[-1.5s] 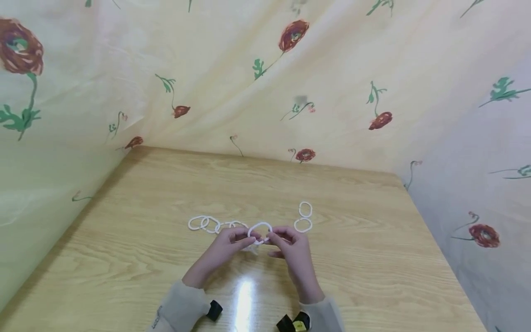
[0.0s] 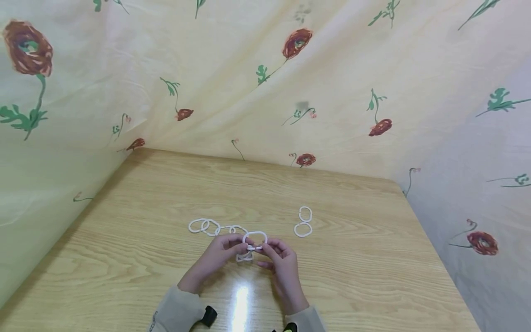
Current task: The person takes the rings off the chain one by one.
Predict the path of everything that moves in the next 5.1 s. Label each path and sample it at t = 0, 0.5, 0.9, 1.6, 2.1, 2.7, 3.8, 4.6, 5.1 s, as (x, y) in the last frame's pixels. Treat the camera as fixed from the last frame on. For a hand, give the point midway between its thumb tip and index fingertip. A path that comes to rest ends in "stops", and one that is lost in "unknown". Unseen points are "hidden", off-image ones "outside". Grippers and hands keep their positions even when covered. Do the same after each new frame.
white plastic ring: (256, 240) (257, 238) (258, 238) (260, 236) (259, 235) (260, 237) (263, 235) (280, 228) (294, 227)
right hand: (272, 245) (273, 244) (274, 243) (275, 242) (274, 242) (275, 243) (279, 243) (294, 235) (309, 232)

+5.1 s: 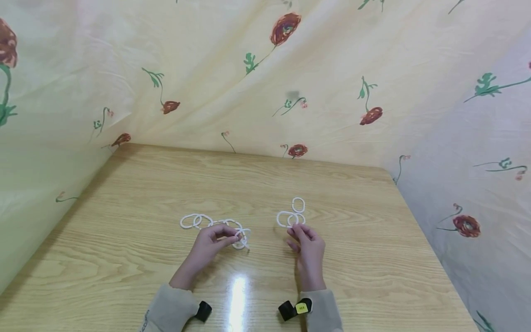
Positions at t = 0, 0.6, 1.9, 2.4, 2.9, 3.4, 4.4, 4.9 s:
white plastic ring: (287, 219) (297, 223) (301, 234) stops
right hand: (302, 223) (314, 224) (319, 233) (317, 230) (306, 227) (280, 231) (259, 237) (258, 238)

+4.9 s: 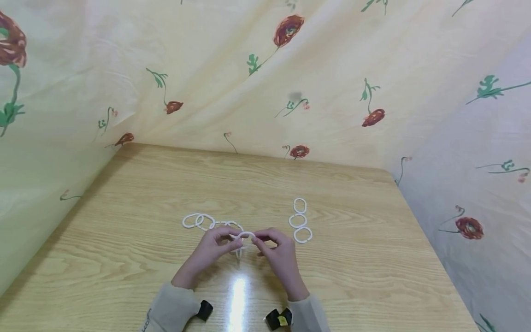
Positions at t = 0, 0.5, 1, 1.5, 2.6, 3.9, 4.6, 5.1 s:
white plastic ring: (245, 236) (248, 236) (252, 232) (258, 228) (252, 232) (250, 233) (256, 229) (267, 224)
white plastic ring: hidden hidden (245, 246) (247, 243) (244, 236) stops
right hand: (260, 238) (265, 235) (271, 231) (275, 229) (268, 234) (266, 236) (272, 231) (284, 227)

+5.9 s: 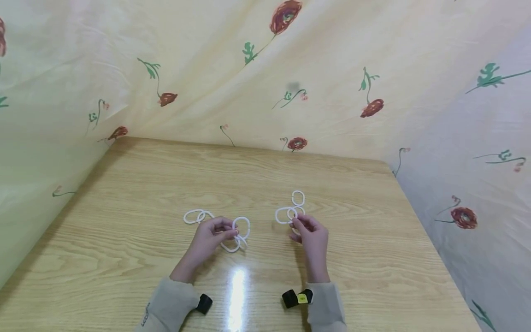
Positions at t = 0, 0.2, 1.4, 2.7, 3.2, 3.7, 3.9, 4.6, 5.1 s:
white plastic ring chain: (215, 226) (215, 226) (215, 226) (215, 226) (216, 229) (222, 239) (230, 245) stops
white plastic ring: (286, 216) (283, 219) (277, 224) stops
white plastic ring: (241, 228) (241, 228) (241, 228) (247, 237) (247, 234) (254, 227) (258, 224) (263, 221) (263, 225)
left hand: (246, 231) (246, 230) (247, 230) (251, 237) (255, 244) (255, 244) (255, 244) (248, 231) (247, 229)
right hand: (302, 218) (300, 221) (294, 226) (260, 234) (262, 232) (270, 226) (273, 225) (278, 222) (277, 223)

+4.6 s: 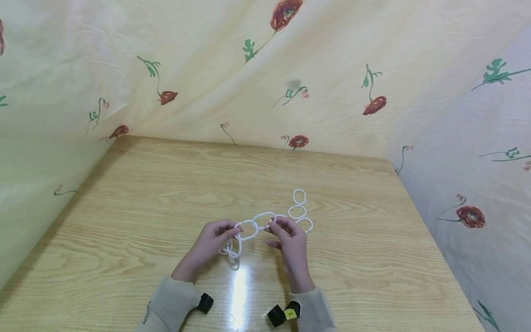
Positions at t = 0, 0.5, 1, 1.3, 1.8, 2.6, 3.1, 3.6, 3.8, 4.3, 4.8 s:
white plastic ring: (264, 220) (264, 224) (263, 229) (260, 229) (256, 232) (253, 235) (257, 230) (270, 215) (275, 213) (281, 206) (281, 206)
left hand: (249, 231) (247, 228) (247, 229) (247, 230) (249, 234) stops
right hand: (279, 222) (278, 223) (275, 227) (272, 229) (266, 232) (266, 231) (271, 227) (287, 220) (291, 219) (297, 211) (296, 208)

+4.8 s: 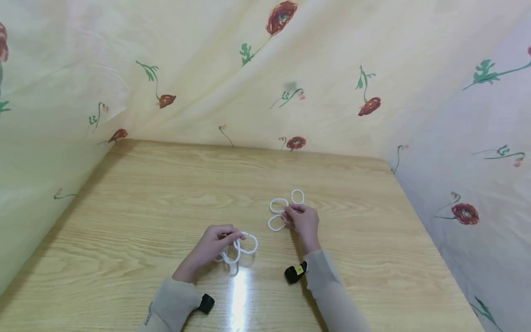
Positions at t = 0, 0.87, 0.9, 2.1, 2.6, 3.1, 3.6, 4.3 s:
white plastic ring chain: (235, 250) (233, 249) (233, 249) (233, 245) (233, 244) (233, 244) (236, 243) (237, 239)
right hand: (294, 207) (280, 213) (279, 214) (257, 241) (257, 240) (260, 238) (264, 234) (270, 228)

